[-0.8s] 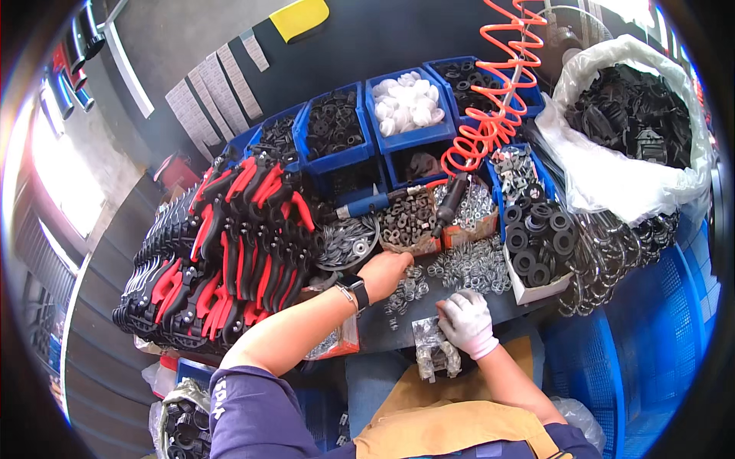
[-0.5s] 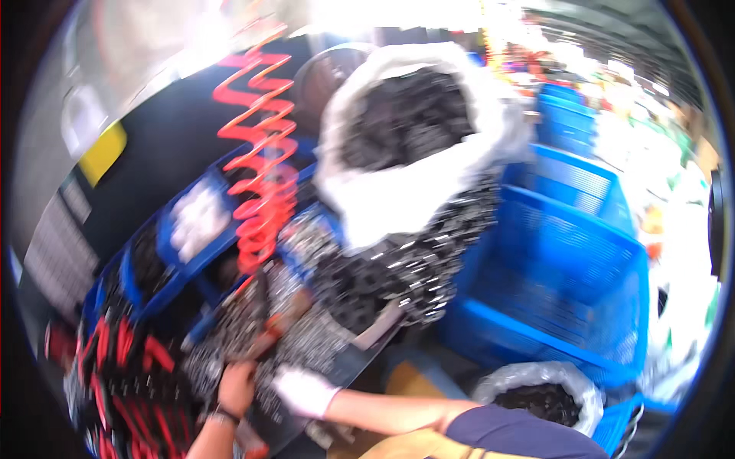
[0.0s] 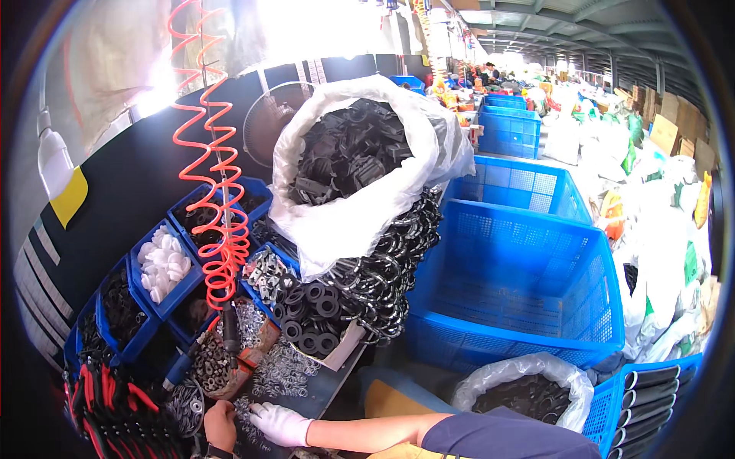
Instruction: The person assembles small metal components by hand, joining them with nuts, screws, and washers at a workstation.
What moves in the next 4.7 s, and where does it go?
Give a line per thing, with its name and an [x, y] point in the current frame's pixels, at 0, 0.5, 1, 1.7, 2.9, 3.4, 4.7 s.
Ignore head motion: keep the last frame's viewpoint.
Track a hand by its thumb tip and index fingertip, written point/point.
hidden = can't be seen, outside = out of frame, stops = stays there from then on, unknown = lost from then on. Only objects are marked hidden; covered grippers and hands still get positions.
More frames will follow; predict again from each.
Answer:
small silver metal spring clump: hidden hidden hidden hidden hidden [268, 432] [284, 429]
left hand: [232, 415]/[229, 410] [230, 420]/[226, 415] [267, 424]/[259, 420] [270, 412]/[286, 416] [274, 442]/[259, 441] [274, 437]/[262, 432] [280, 432]/[281, 427]
right hand: [268, 429]/[255, 415] [238, 437]/[228, 421] [267, 416]/[262, 411] [294, 435]/[283, 437] [275, 418]/[262, 410] [266, 426]/[270, 427] [290, 431]/[281, 423]

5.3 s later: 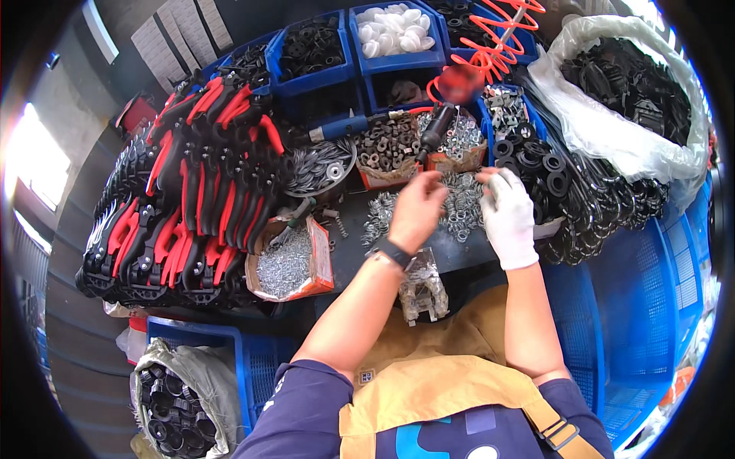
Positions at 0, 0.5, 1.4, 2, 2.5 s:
small silver metal spring clump: hidden hidden [387, 211] [421, 204] hidden
left hand: [439, 190]/[434, 178] [363, 250]/[363, 227] [380, 213]/[374, 202] [416, 201]/[423, 213] [472, 169]/[465, 191]
right hand: [489, 195]/[484, 181] [403, 203]/[392, 190] [401, 207]/[397, 201] [430, 213]/[433, 210] [482, 192]/[479, 178]

